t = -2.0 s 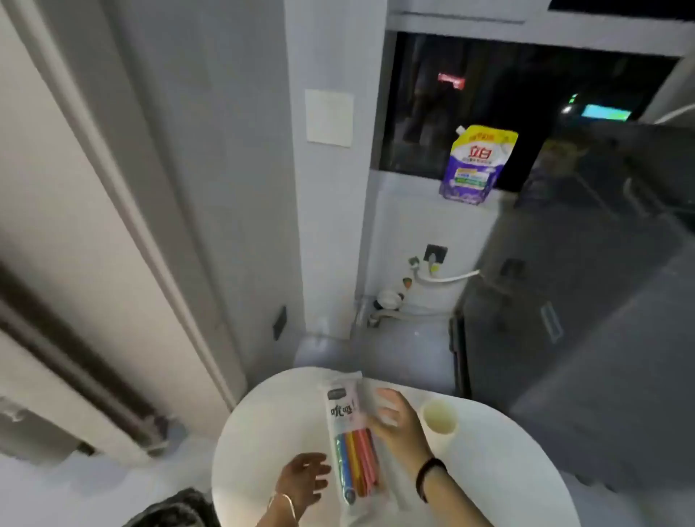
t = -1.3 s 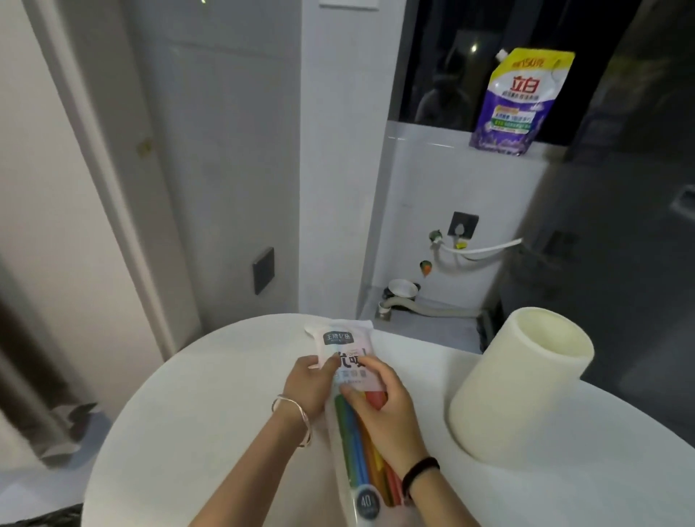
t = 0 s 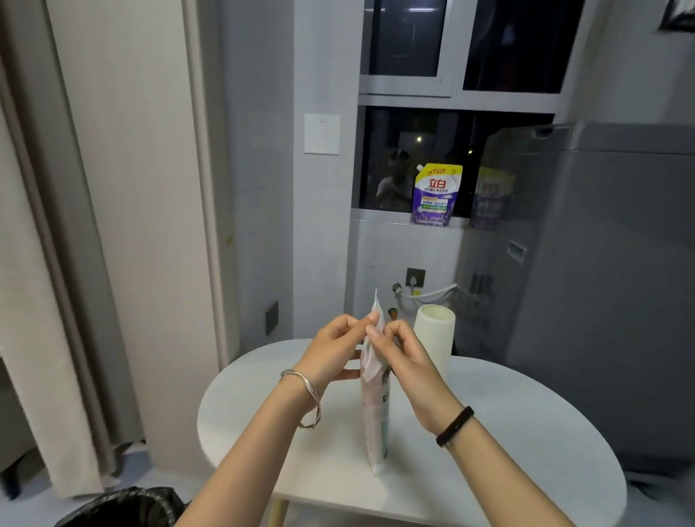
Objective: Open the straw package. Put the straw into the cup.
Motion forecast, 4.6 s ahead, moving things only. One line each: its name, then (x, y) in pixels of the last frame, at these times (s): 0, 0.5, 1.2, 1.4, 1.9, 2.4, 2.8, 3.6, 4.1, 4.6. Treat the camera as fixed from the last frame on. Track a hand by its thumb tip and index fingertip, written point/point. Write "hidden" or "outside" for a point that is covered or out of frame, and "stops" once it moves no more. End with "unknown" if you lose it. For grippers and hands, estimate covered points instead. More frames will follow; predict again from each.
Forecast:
plastic straw package: (376, 391) (376, 390) (376, 378) (382, 373) (358, 339) (323, 330) (351, 297) (319, 356) (321, 369) (332, 369)
bunch of blue, pink, orange and green straws: hidden hidden hidden hidden hidden hidden hidden hidden (404, 358) (434, 351)
left hand: (376, 310)/(369, 331) (379, 321)/(375, 345) (366, 321)/(368, 341) (360, 319)/(359, 341) (329, 301)/(381, 333) (369, 312)/(376, 313) (414, 341)/(390, 318) (368, 346)/(372, 345) (368, 353)/(366, 349) (377, 348)/(380, 345)
right hand: (368, 331)/(383, 350) (378, 336)/(383, 354) (396, 327)/(387, 344) (404, 313)/(392, 323) (383, 305)/(384, 309) (443, 314)/(425, 307) (432, 350)/(406, 337) (409, 348)/(411, 367) (418, 345)/(418, 348) (433, 334)/(414, 331)

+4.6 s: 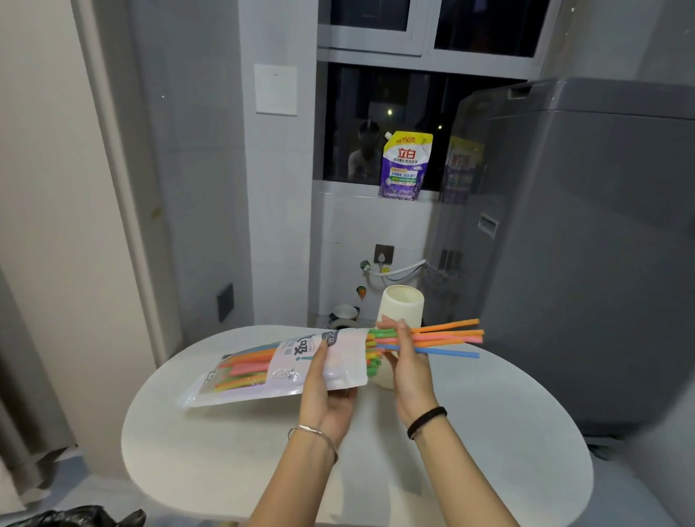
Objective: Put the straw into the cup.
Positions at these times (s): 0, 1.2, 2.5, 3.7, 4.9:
plastic straw package: (280, 367) (295, 317) (292, 341) (272, 322) (261, 346)
bunch of blue, pink, orange and green straws: (400, 339) (535, 170) (426, 262) (415, 281) (415, 281)
left hand: (334, 340)/(339, 336) (339, 287)/(341, 289) (336, 315)/(340, 314) (341, 318)/(329, 314) (308, 322)/(315, 319)
right hand: (399, 321)/(378, 318) (507, 153)/(504, 181) (405, 262)/(396, 275) (387, 308)/(369, 309) (370, 319)/(368, 324)

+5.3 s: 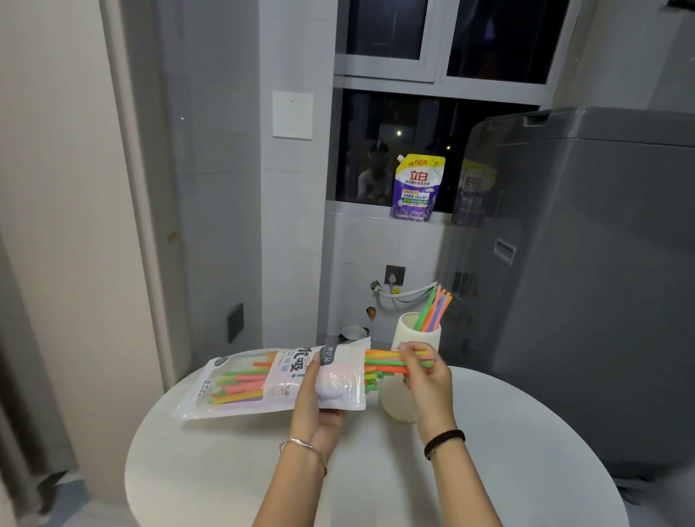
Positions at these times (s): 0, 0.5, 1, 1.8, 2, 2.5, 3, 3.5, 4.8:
plastic straw package: (274, 381) (271, 383) (293, 379) (325, 350) (328, 348) (296, 351) (305, 347) (304, 340) (301, 348)
bunch of multicolored straws: (380, 362) (388, 352) (417, 354) (466, 287) (464, 284) (532, 225) (528, 211) (464, 248) (435, 289)
left hand: (324, 354)/(328, 350) (323, 354)/(327, 348) (342, 355)/(348, 349) (369, 324)/(369, 319) (375, 322)/(374, 316) (346, 321)/(346, 319) (356, 319)/(354, 317) (356, 314)/(351, 310) (352, 323)/(351, 319)
right hand: (402, 344)/(399, 349) (436, 331)/(422, 335) (428, 328)/(411, 327) (450, 256)/(458, 287) (441, 256)/(448, 290) (508, 199)/(514, 230) (498, 184)/(505, 212) (437, 234)/(444, 252) (417, 257)/(423, 271)

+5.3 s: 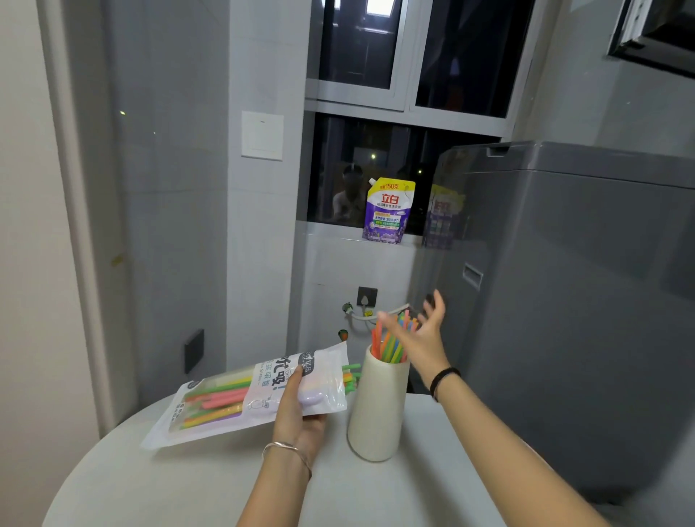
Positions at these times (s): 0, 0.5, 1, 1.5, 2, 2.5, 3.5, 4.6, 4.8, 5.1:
plastic straw package: (252, 396) (231, 421) (208, 419) (205, 428) (205, 409) (208, 355) (186, 431) (221, 414) stops
tall cream cup: (378, 404) (365, 440) (352, 474) stops
bunch of multicolored straws: (391, 342) (391, 342) (377, 356) (388, 359) (379, 371) (379, 371) (379, 371) (379, 371) (379, 371) hidden
bunch of green and red straws: hidden hidden hidden hidden hidden hidden (313, 423) (466, 281) (437, 290) (386, 360)
left hand: (310, 363)/(309, 357) (297, 385)/(296, 379) (279, 383)/(278, 378) (278, 397)/(277, 388) (280, 390)/(279, 378) (301, 398)/(287, 381) (260, 399)/(262, 387) (284, 381)/(283, 378) stops
right hand: (378, 316)/(429, 290) (353, 400)/(371, 363) (343, 374)/(375, 336) (371, 341)/(379, 335) (369, 370)/(354, 364) (356, 399)/(324, 395) (354, 383)/(349, 396) (463, 232)/(470, 268) (426, 246)/(432, 276) (388, 288)/(386, 313)

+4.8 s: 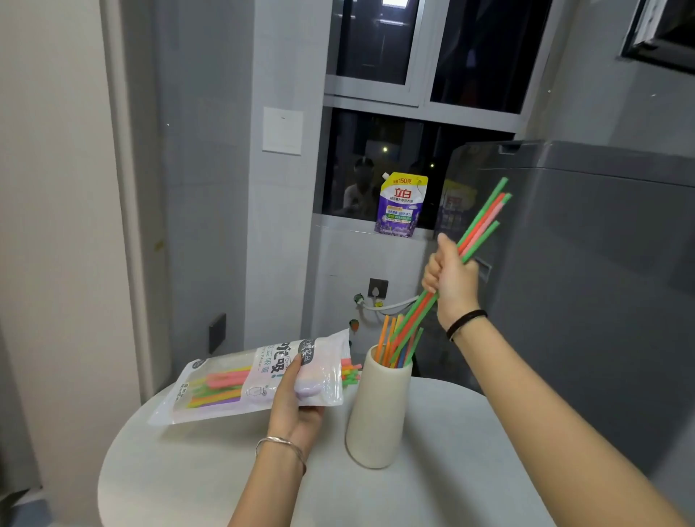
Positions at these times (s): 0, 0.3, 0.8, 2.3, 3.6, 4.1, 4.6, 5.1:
bunch of green and red straws: (447, 272) (402, 331) (402, 352) (402, 352) hidden hidden hidden hidden
bunch of pink, yellow and green straws: hidden hidden hidden (359, 377) (471, 270) (432, 285) (402, 328) (391, 343)
right hand: (438, 237)/(443, 263) (403, 275)/(400, 297) (408, 321)/(394, 320) (386, 364)/(384, 369) (472, 230)/(478, 256) (426, 253)/(432, 267) (393, 275)/(399, 290) (397, 263)/(390, 275)

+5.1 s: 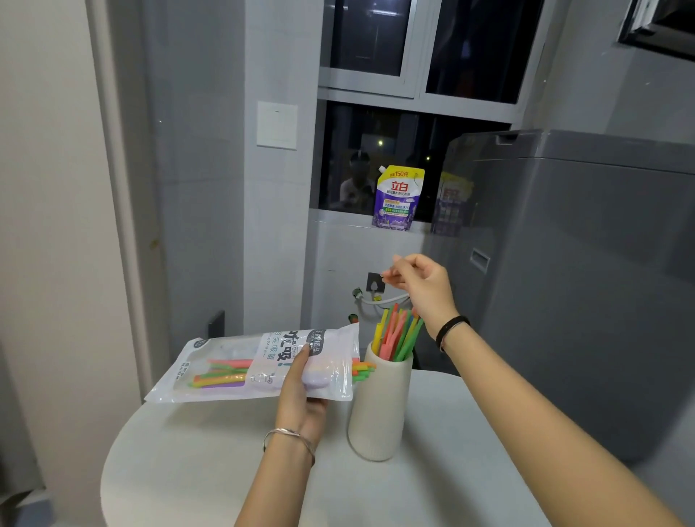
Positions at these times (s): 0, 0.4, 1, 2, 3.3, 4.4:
plastic straw package: (256, 365) (238, 346) (236, 340) (262, 382) (257, 385) (269, 388)
bunch of pink, orange, yellow and green straws: hidden hidden (356, 390) (371, 363) (459, 262) (423, 257)
left hand: (316, 345)/(312, 338) (314, 342)/(303, 337) (312, 347)/(300, 342) (317, 362)/(316, 354) (310, 359)/(307, 354) (321, 366)/(319, 360)
right hand: (396, 257)/(389, 269) (369, 348)/(352, 346) (364, 367)/(359, 381) (416, 333)/(409, 343) (447, 229)/(450, 254) (404, 229)/(410, 249)

